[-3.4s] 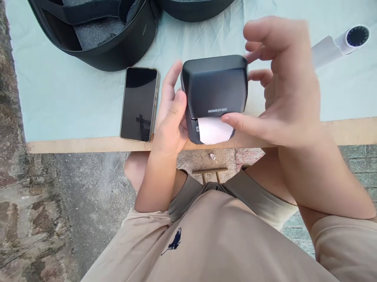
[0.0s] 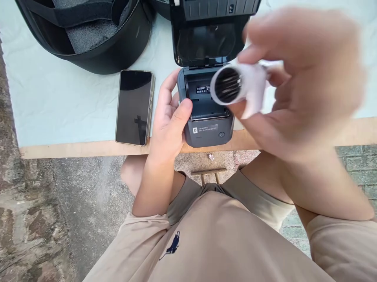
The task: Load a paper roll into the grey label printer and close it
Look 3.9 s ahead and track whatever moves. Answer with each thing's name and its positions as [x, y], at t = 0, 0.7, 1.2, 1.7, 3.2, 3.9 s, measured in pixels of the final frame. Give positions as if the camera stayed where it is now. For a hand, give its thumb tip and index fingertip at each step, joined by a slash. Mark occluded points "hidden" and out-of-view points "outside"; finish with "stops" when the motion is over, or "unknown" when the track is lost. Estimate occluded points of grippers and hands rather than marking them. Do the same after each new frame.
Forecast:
thin white paper roll with wide black core: hidden [195, 103] [202, 109] [210, 110] [204, 143] [193, 145]
left hand: [181, 95]/[187, 71] [186, 107]/[186, 72] [208, 128]/[189, 71] [209, 128]/[190, 71] [188, 104]/[197, 81] [183, 109]/[190, 88]

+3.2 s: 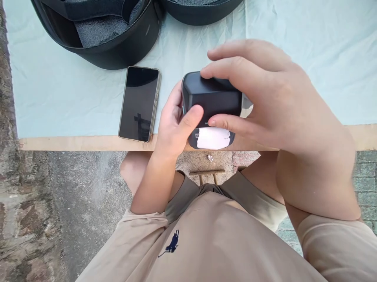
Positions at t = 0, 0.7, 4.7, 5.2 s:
grey label printer: [212, 107] [214, 107] [210, 97] [210, 97]
thin white paper roll with wide black core: [213, 138] [202, 139] [324, 64] [331, 58]
left hand: [195, 101]/[204, 80] [189, 107]/[198, 87] [178, 90]/[201, 83] [180, 88]/[203, 83]
right hand: [211, 116]/[200, 81] [216, 125]/[198, 69] [303, 82]/[306, 56] unknown

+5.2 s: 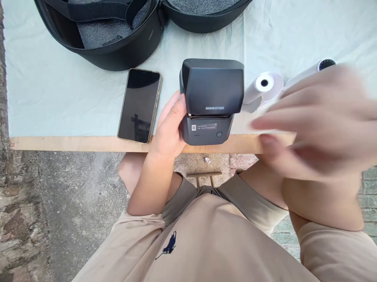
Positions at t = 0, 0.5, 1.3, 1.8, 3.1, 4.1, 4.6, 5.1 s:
grey label printer: [211, 102] [205, 102] [203, 98] [205, 99] [202, 100] [204, 98] [208, 101] [210, 101]
thick white paper roll with small core: [261, 89] [261, 89] [263, 85] [237, 75] [202, 96] [208, 102] [210, 106] [211, 129]
left hand: [183, 92]/[204, 88] [170, 85]/[206, 90] [174, 82]/[199, 97] [181, 89]/[200, 90] [195, 103]/[197, 91] [207, 119]/[198, 92] [207, 130]/[198, 92] [209, 135]/[198, 90]

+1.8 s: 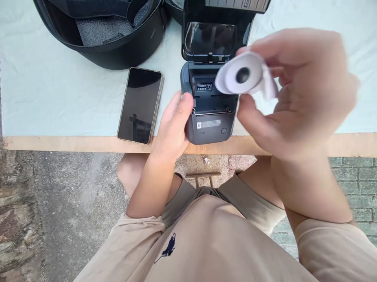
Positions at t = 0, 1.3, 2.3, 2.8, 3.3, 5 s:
grey label printer: [209, 100] [206, 101] [208, 99] [213, 103] [215, 102] [217, 107]
thick white paper roll with small core: [244, 76] [207, 97] [212, 103] [214, 107] [215, 130] [217, 107]
left hand: [185, 89]/[204, 91] [200, 104]/[200, 92] [212, 120]/[201, 92] [211, 131]/[202, 92] [214, 136]/[202, 90] [194, 95]/[210, 93]
right hand: [246, 96]/[243, 53] [214, 120]/[212, 123] [234, 105]/[263, 20] [250, 75]/[242, 42] [233, 106]/[224, 61] unknown

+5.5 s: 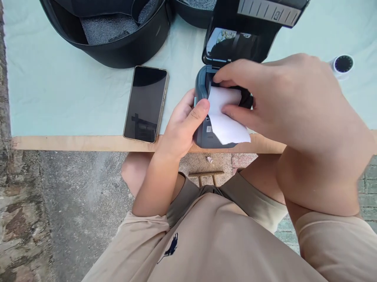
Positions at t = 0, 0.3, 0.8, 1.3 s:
thick white paper roll with small core: [224, 103] [233, 100] [310, 65] [269, 78]
left hand: [206, 94]/[221, 92] [207, 94]/[222, 91] [199, 86]/[212, 96] [200, 86]/[217, 90]
right hand: [229, 105]/[226, 92] [244, 106]/[233, 83] [299, 69]/[298, 68] [257, 95]/[273, 69]

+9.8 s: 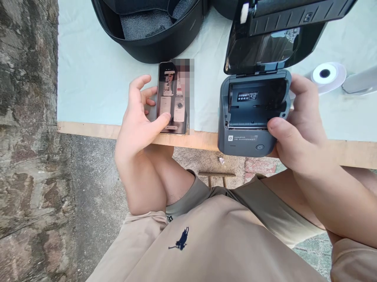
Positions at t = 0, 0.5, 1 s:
left hand: [166, 123]/[152, 79] [162, 96]/[152, 80] [159, 108]/[153, 87]

